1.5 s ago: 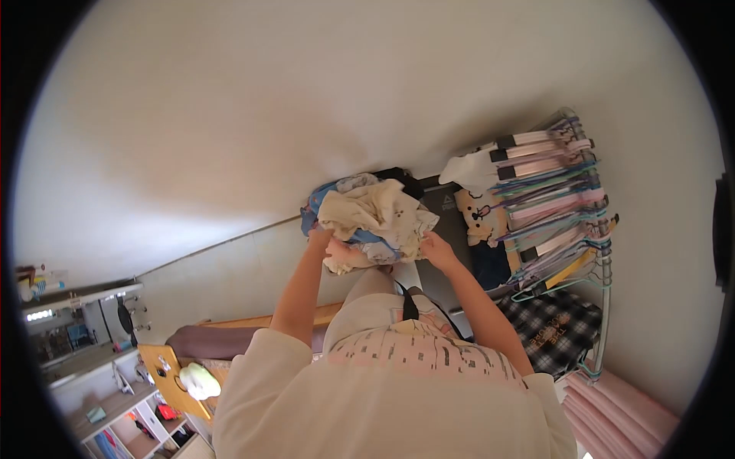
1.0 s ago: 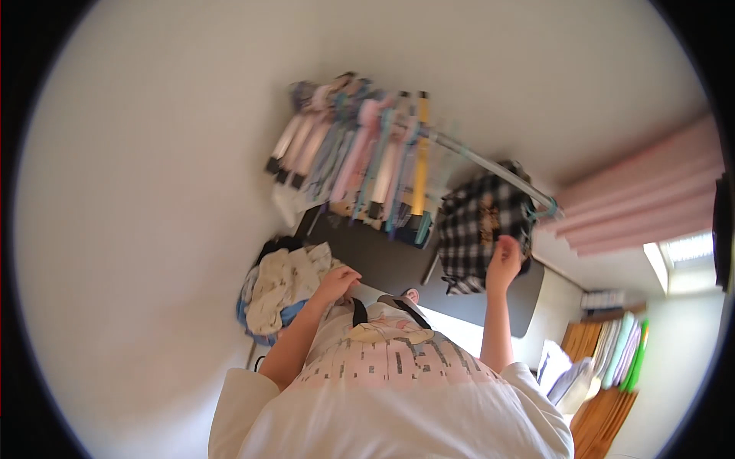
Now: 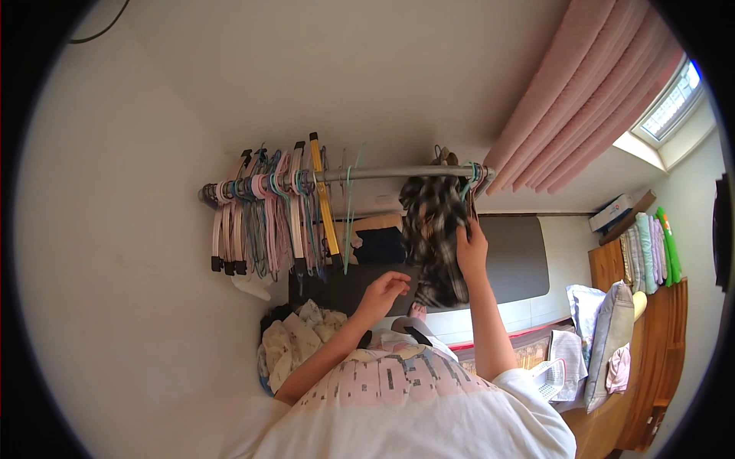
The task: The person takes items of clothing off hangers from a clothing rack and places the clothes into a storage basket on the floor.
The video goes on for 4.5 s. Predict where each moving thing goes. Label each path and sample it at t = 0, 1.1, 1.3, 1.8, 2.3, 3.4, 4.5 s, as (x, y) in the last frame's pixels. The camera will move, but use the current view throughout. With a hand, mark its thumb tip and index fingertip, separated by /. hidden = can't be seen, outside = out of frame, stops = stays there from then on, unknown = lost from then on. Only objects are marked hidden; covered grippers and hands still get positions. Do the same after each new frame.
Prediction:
black and white plaid shirt: (436, 239) (442, 340) (432, 350) (438, 318) (361, 310) (241, 378) (282, 335)
teal wire hanger: (470, 189) (482, 328) (475, 335) (511, 268) (430, 256) (374, 214) (374, 214)
left hand: (405, 283)/(409, 278) (407, 343)/(427, 320) (407, 341)/(418, 326) (371, 320)/(383, 312) (357, 325)/(369, 310) (260, 388)/(232, 369) (385, 318)/(388, 317)
right hand: (465, 228)/(471, 217) (503, 339)/(502, 327) (469, 336)/(471, 329) (535, 284)/(530, 276) (439, 236)/(437, 231) (267, 348)/(258, 347) (479, 227)/(485, 219)

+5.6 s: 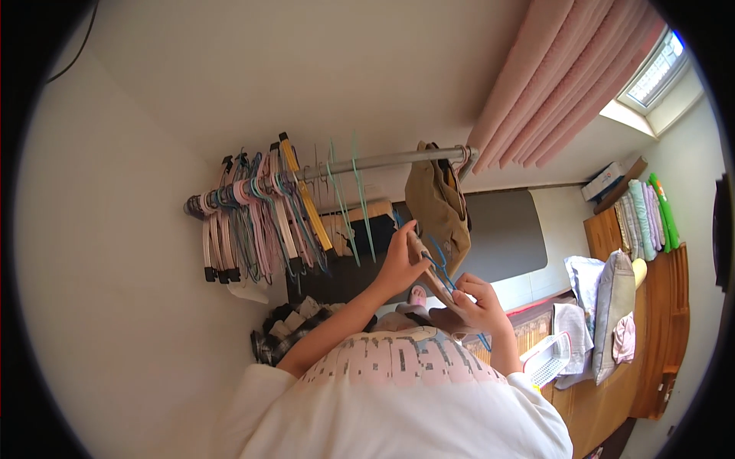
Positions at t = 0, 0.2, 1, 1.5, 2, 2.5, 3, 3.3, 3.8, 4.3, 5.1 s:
teal wire hanger: (363, 207) (363, 207) (363, 207) (363, 207) (363, 207) (363, 207) (363, 207) (363, 207) (340, 206) (325, 215) (325, 215)
pale pink patterned garment: (439, 287) (426, 290) (420, 305) (385, 276) (354, 307) (253, 370) (263, 373) (270, 369) stops
blue wire hanger: (448, 280) (459, 284) (462, 283) (522, 235) (423, 237) (363, 176) (374, 202) (365, 205) (348, 210) (328, 217) (328, 217)
khaki garment: (438, 207) (438, 207) (438, 207) (438, 207) (438, 207) (438, 207) (438, 207) (438, 207) (438, 207) (435, 198) (452, 272)
gray wire hanger: hidden hidden hidden hidden hidden hidden hidden hidden hidden (467, 176) (468, 255)
teal wire hanger: (343, 211) (343, 211) (343, 211) (343, 211) (343, 211) hidden hidden hidden (336, 209) (321, 216) (321, 216)
left hand: (423, 254)/(412, 223) (405, 250)/(407, 227) (366, 250)/(374, 253) (420, 291)/(421, 283) (353, 299)/(353, 296) (235, 368)/(237, 363) (288, 368)/(283, 363) (300, 345)/(287, 339) (319, 256)/(316, 245) (332, 256)/(330, 244) (399, 245)/(390, 225)
right hand: (456, 292)/(461, 296) (467, 304)/(472, 307) (480, 286)/(476, 297) (547, 263)/(531, 262) (420, 211)/(417, 220) (366, 190)/(377, 182) (378, 216)/(385, 196) (362, 227)/(362, 214) (328, 190)/(341, 170) (457, 196)/(464, 183) (482, 266)/(481, 265)

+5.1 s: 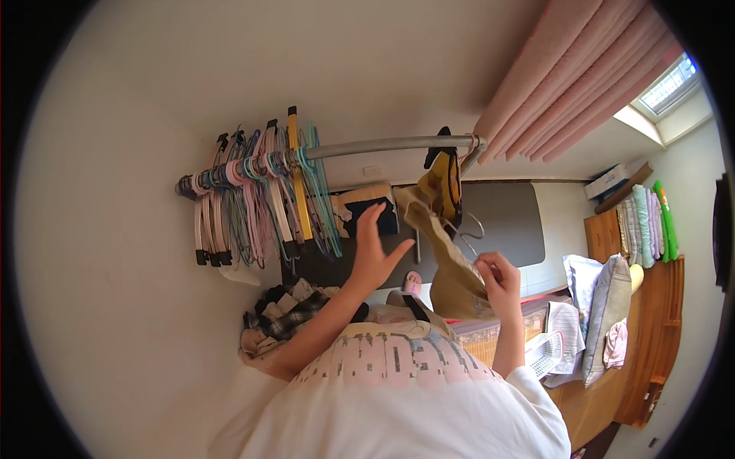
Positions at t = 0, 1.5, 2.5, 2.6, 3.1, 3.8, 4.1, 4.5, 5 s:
khaki garment: (450, 264) (363, 278) (306, 290) (302, 292) (299, 334) (268, 345) stops
gray wire hanger: (469, 248) (469, 232) (360, 209) (344, 197) (332, 199) stops
yellow and navy shirt: (442, 184) (442, 184) (442, 184) (442, 184) (442, 184) (442, 184) (442, 184) (432, 182) (437, 206)
pink plastic hanger: (469, 158) (469, 158) (469, 158) (469, 158) (469, 158) (469, 158) (469, 158) (462, 168) (466, 193)
left hand: (397, 234)/(388, 211) (393, 287)/(391, 284) (315, 299)/(310, 291) (316, 307)/(302, 291) (305, 345)/(302, 339) (282, 353)/(262, 341) (285, 348)/(278, 341) (326, 288)/(321, 275) (402, 270)/(398, 249)
right hand: (482, 261)/(481, 259) (470, 236)/(464, 243) (359, 175)/(350, 181) (343, 176)/(337, 183) (307, 319)/(287, 303) (308, 310)/(304, 306) (356, 282)/(351, 278) (449, 192)/(469, 181) (470, 208)/(467, 207)

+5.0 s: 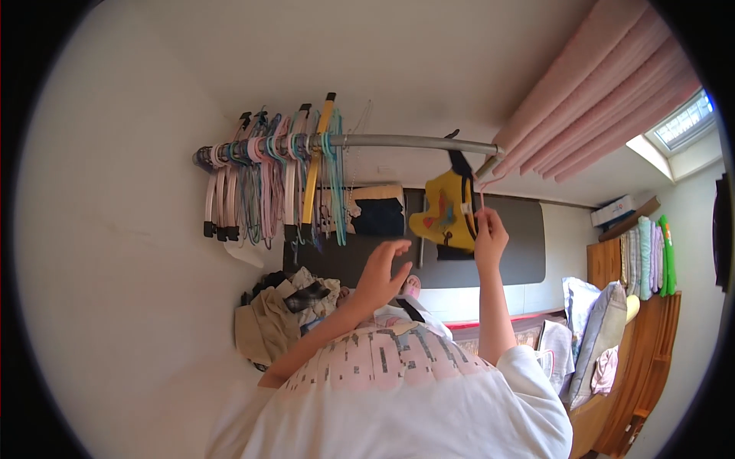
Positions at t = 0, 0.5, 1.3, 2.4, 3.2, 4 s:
yellow and navy shirt: (449, 209) (432, 282) (412, 293) (296, 324) (280, 325) (294, 330)
pink plastic hanger: (480, 197) (478, 266) (443, 261) (338, 188) (338, 188) hidden
left hand: (410, 265)/(409, 243) (418, 231)/(424, 221) (411, 270)/(424, 274) (272, 338)/(276, 325) (286, 341)/(263, 325) (299, 343)/(281, 324)
right hand: (481, 214)/(479, 212) (494, 288)/(492, 284) (464, 268)/(459, 264) (369, 193)/(385, 175) (296, 319)/(269, 304) (313, 328)/(286, 316)

